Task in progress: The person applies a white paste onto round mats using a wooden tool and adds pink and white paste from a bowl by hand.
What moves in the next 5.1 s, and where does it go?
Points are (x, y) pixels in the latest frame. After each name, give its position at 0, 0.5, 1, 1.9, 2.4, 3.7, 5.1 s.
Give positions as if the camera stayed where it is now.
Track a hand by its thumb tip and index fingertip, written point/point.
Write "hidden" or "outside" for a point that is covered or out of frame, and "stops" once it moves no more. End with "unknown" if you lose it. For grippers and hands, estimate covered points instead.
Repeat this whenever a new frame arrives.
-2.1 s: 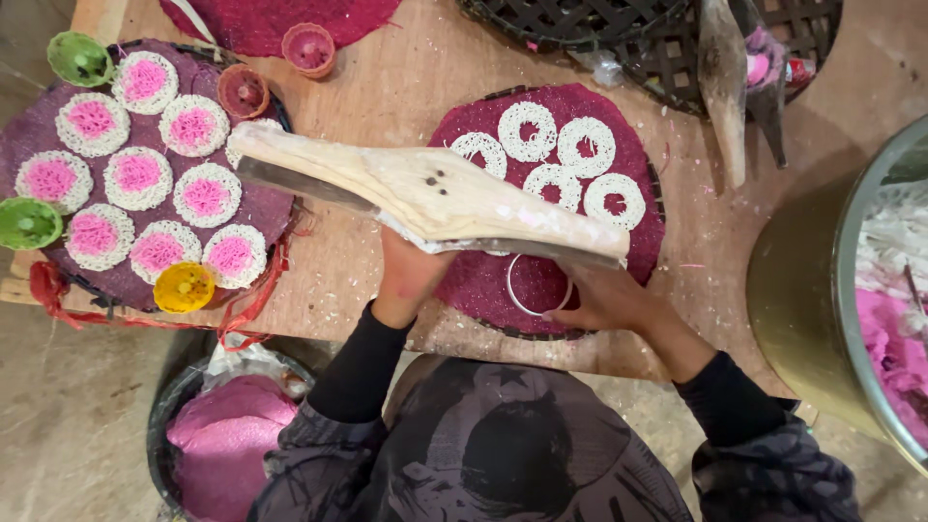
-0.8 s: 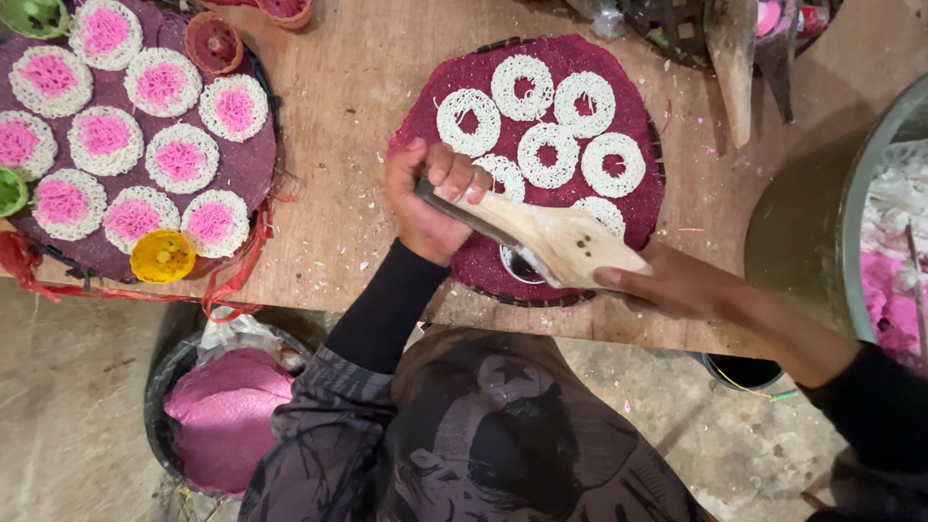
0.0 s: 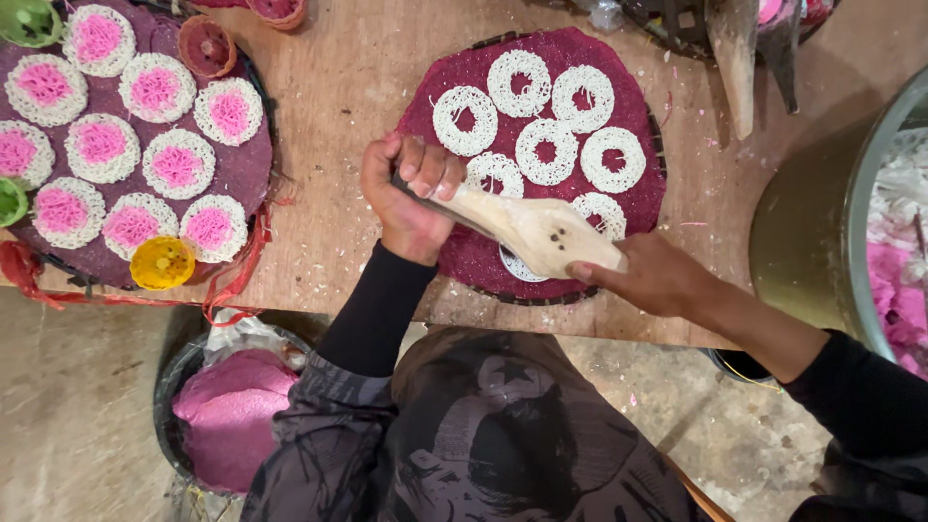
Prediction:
pale wooden press plunger: (545, 235) (578, 248) (582, 208) (406, 190) (365, 202) (845, 265) (488, 151)
press barrel with dark wooden handles: (516, 254) (535, 260) (535, 211) (401, 227) (362, 233) (499, 223) (369, 213)
thin white ring mold: (528, 254) (528, 254) (528, 254) (514, 254) (477, 258) (482, 247) (482, 247)
long narrow spatula: (922, 254) (922, 254) (922, 254) hidden hidden hidden outside
left hand: (391, 136)/(397, 177) (362, 148)/(464, 129) (597, 248)/(603, 197) (459, 222)/(436, 178) (422, 220)/(401, 183) (530, 266)/(527, 219) (377, 159)/(386, 113)
right hand: (576, 272)/(618, 288) (607, 285)/(639, 302) (656, 265)/(631, 278) (528, 290)/(523, 208) (512, 262)/(493, 203) outside outside

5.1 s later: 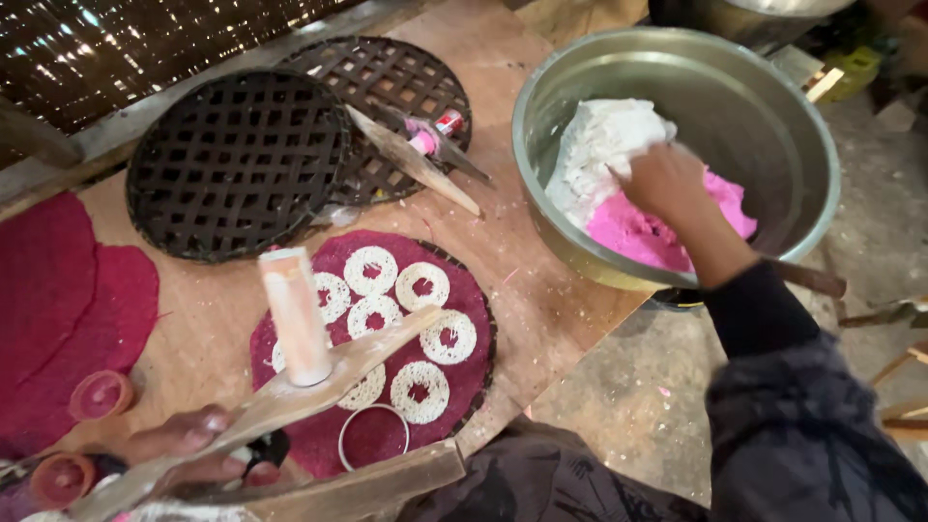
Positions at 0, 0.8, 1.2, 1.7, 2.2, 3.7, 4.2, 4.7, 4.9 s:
pale wooden press plunger: (302, 386) (240, 402) (263, 376) (269, 343) (258, 274) (69, 463) (86, 427) (203, 418) (339, 382)
press barrel with dark wooden handles: (239, 513) (301, 497) (302, 483) (312, 444) (349, 295) (164, 426) (188, 388) outside (127, 470)
long narrow spatula: (754, 258) (668, 93) (632, 129) (673, 221) (569, 243) (397, 372) (397, 373) (554, 270) (614, 230)
left hand: (218, 470)/(200, 436) (215, 501)/(207, 466) (210, 445)/(228, 413) (270, 405)/(262, 383) (326, 269)/(296, 275) (145, 406)/(105, 402) (186, 356)/(112, 371) (147, 394)/(95, 387) (171, 405)/(122, 399)
right hand: (622, 177)/(635, 166) (612, 110)/(616, 107) (593, 152)/(600, 150) (642, 177)/(648, 189) (585, 249)/(559, 222) (412, 376)/(374, 351) (420, 379)/(403, 352) (650, 185)/(652, 160) (512, 261)/(509, 238)

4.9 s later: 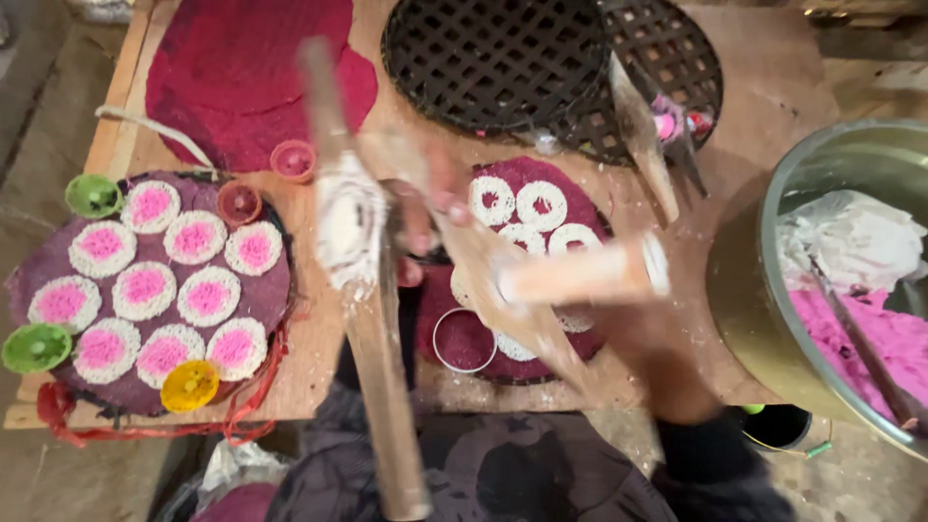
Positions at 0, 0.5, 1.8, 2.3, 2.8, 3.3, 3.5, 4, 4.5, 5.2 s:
pale wooden press plunger: (496, 281) (621, 266) (348, 306) (420, 303) (567, 308) (527, 320) (519, 328) (532, 330) (493, 332) (550, 316)
press barrel with dark wooden handles: (351, 229) (412, 292) (350, 344) (387, 334) (496, 331) (489, 344) (484, 349) (509, 360) (463, 352) (499, 331)
left hand: (408, 205)/(379, 175) (447, 275)/(422, 244) (389, 323)/(353, 292) (434, 331)/(414, 293) (297, 279)/(367, 184) (332, 270)/(373, 269) (334, 270)/(365, 270) (363, 277)/(387, 276) (316, 269)/(341, 270) (484, 368)/(470, 277)
right hand: (693, 289)/(698, 267) (606, 278)/(580, 248) (619, 278)/(636, 281) (619, 247)/(633, 214) (626, 360)/(593, 331) (581, 331)/(583, 346) (570, 341)/(574, 353) (581, 346)/(614, 366) (533, 352)/(570, 361) (595, 348)/(604, 348)

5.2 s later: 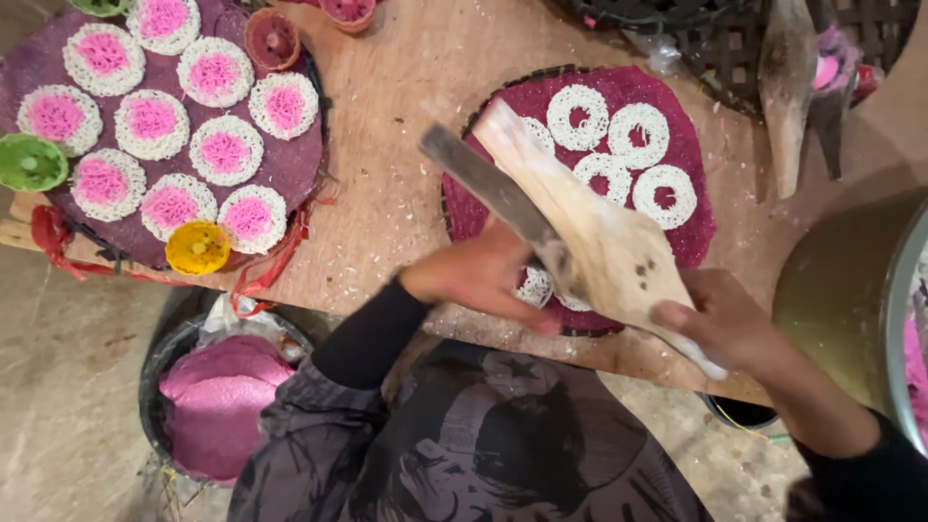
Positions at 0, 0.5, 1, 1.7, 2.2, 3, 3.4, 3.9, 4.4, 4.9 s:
pale wooden press plunger: (616, 258) (493, 174) (448, 164) (564, 182) (525, 191) (511, 185) (518, 202) (517, 144) (416, 118) (322, 92)
press barrel with dark wooden handles: (566, 265) (454, 215) (418, 215) (501, 206) (484, 210) (476, 204) (482, 221) (470, 157) (410, 164) (329, 144)
thin white ring mold: (525, 280) (526, 278) (507, 251) (481, 213) (481, 213) (481, 213) (481, 213) (481, 213) (488, 209) (731, 212)
left hand: (550, 311)/(571, 203) (523, 228)/(499, 165) (487, 217)/(458, 161) (243, 54)/(398, 53) (328, 87)/(367, 131) (323, 89)/(346, 128) (342, 103)/(367, 139) (538, 182)/(528, 128) (472, 159)/(450, 116) (388, 126)/(358, 79)
right hand: (661, 312)/(661, 308) (529, 323)/(521, 246) (554, 165)/(488, 169) (612, 234)/(594, 242) (558, 221)/(575, 243) (542, 221)/(575, 227) (553, 230)/(590, 258) (602, 192)/(575, 211) (484, 247)/(503, 168) (700, 234)/(744, 182)

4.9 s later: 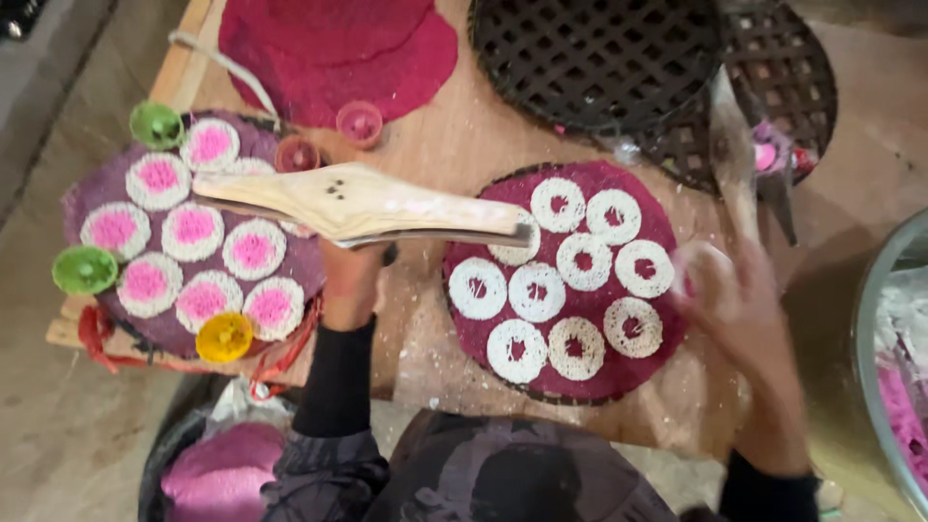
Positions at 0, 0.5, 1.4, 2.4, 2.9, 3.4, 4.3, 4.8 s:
pale wooden press plunger: (342, 196) (468, 50) (475, 115) stops
press barrel with dark wooden handles: (348, 236) (452, 78) (454, 129) stops
thin white ring mold: (703, 276) (730, 365) stops
stained wooden press with pink paste: (745, 154) (792, 130) (636, 284) (577, 335) (586, 310) (535, 261) (585, 269) (614, 276)
left hand: (397, 219)/(372, 184) (478, 103)/(476, 96) (455, 102)/(536, 52) (437, 237)/(457, 270) (386, 213)/(446, 253) (377, 179)/(401, 216) (442, 297)/(423, 289) (468, 296)/(451, 285)
right hand: (678, 296)/(706, 249) (759, 227)/(812, 197) (679, 376)/(667, 314) (627, 355)/(631, 378) (648, 340)/(635, 346) (579, 272)/(593, 300) (623, 292)/(600, 295) (669, 325)/(620, 306)

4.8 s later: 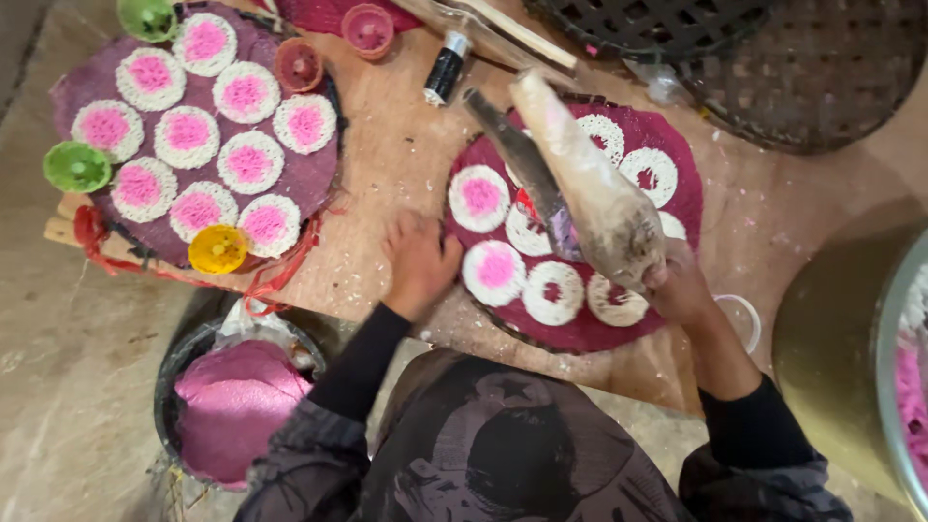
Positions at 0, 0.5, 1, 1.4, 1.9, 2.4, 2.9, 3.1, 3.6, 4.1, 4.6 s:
round woven tray with magenta mat: (574, 223) (550, 217) (550, 217) (550, 217) (550, 217) (550, 217) (550, 217) (550, 217) (546, 220) (567, 222) (567, 222)
stained wooden press with pink paste: (609, 225) (589, 233) (510, 194) (491, 194) (492, 201) (506, 256) (505, 253) (543, 254) (588, 261) (580, 272) (705, 302)
left hand: (454, 239)/(437, 227) (388, 85)/(446, 59) (325, 102)/(365, 146) (318, 126)/(343, 163) (271, 129)/(319, 173) (335, 189)/(362, 227) (309, 181)/(359, 212) (361, 187)/(395, 183) (426, 234)/(410, 225) (607, 338)/(619, 273) (622, 298)/(637, 274)
right hand: (660, 280)/(613, 258) (632, 267)/(622, 278) (567, 205)/(581, 234) (544, 200)/(576, 231) (557, 212)/(558, 224) (565, 263)/(599, 293) (560, 267)/(563, 272) (592, 271)/(587, 274) (639, 297)/(621, 332) (653, 324)/(675, 299) (729, 254)/(792, 209)

